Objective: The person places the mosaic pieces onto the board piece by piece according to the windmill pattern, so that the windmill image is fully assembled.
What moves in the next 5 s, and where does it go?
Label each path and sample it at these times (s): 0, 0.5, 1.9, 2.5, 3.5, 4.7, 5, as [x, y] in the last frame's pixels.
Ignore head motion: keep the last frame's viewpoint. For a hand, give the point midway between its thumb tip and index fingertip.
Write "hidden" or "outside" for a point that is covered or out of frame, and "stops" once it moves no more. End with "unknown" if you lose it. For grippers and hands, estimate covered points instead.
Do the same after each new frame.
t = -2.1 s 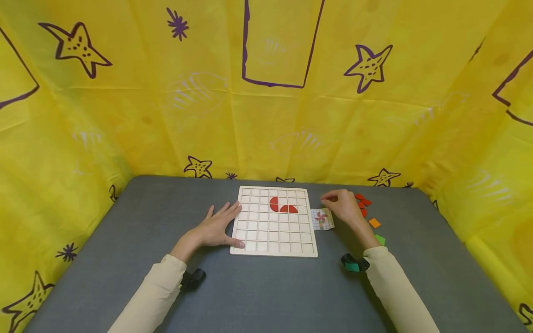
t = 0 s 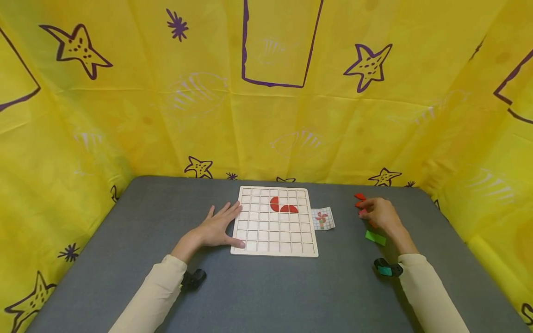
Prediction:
red quarter-circle mosaic piece: [363, 213] [360, 210] [321, 209] [297, 212] [284, 216] stops
right hand: [358, 213] [355, 209] [318, 206] [293, 211] [279, 215] [320, 198] [340, 198]

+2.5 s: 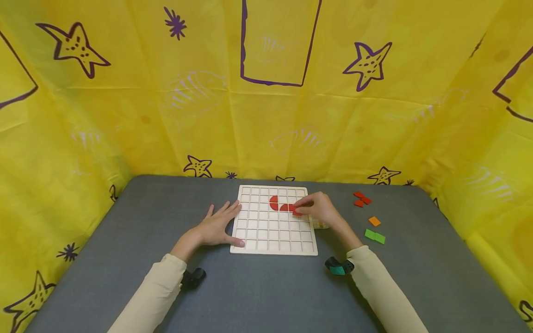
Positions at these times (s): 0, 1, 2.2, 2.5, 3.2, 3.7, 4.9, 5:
red quarter-circle mosaic piece: [297, 211] [284, 215] stops
red quarter-circle mosaic piece: [359, 203] [359, 203] [359, 203] [359, 203] [359, 203] [355, 203] [341, 205] [338, 205]
right hand: [292, 210] [278, 214] [319, 197] [339, 197] [355, 206] [352, 206] [339, 203] [338, 202]

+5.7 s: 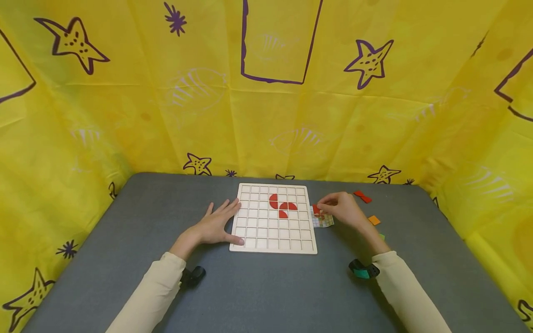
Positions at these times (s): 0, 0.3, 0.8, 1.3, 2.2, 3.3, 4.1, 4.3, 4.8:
red quarter-circle mosaic piece: [316, 210] [311, 214] [296, 217] [287, 221] [283, 223] stops
right hand: [316, 208] [309, 212] [295, 216] [286, 219] [281, 222] [283, 219] [322, 198] [336, 195] [357, 198]

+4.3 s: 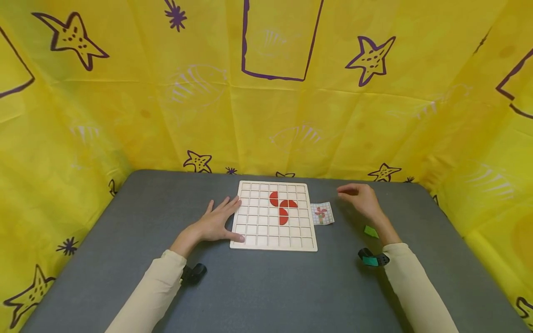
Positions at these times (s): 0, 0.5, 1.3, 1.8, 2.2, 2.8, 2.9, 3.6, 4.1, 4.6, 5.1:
red quarter-circle mosaic piece: [367, 197] [366, 197] [365, 196] [362, 198] [358, 194] [342, 189] [339, 189] [321, 188] [303, 197] [287, 203] [275, 209]
right hand: [337, 193] [357, 196] [365, 199] [362, 199] [356, 193] [338, 189] [335, 189] [316, 190] [299, 196] [286, 202] [274, 207]

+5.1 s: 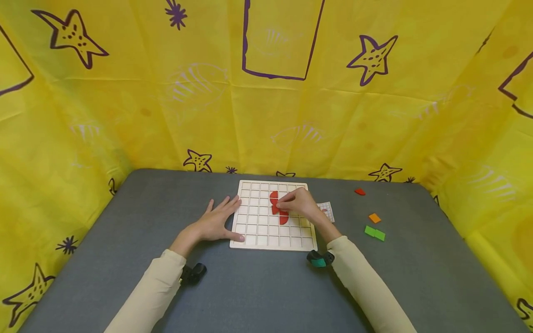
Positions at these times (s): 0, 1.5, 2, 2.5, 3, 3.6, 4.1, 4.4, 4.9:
red quarter-circle mosaic piece: [360, 191] [360, 191] [359, 192] [359, 192] [359, 195] [351, 193] [334, 189] [323, 189] [303, 193]
right hand: [274, 207] [314, 185] [343, 186] [354, 193] [357, 196] [350, 192] [333, 188] [321, 189] [302, 193]

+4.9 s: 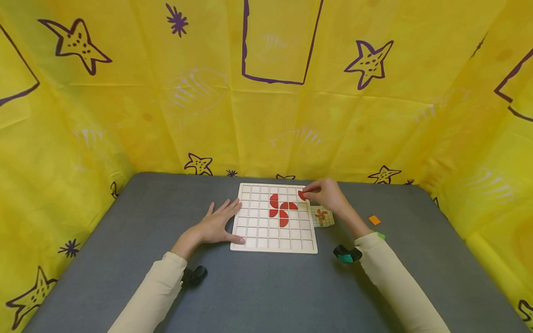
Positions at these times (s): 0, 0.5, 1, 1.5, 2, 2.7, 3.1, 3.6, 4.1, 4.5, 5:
red quarter-circle mosaic piece: [302, 195] [286, 200] [275, 205] [265, 211] stops
right hand: [301, 195] [284, 200] [272, 205] [262, 209] [262, 211] [271, 206] [286, 203] [311, 206] [334, 215] [350, 227] [360, 232]

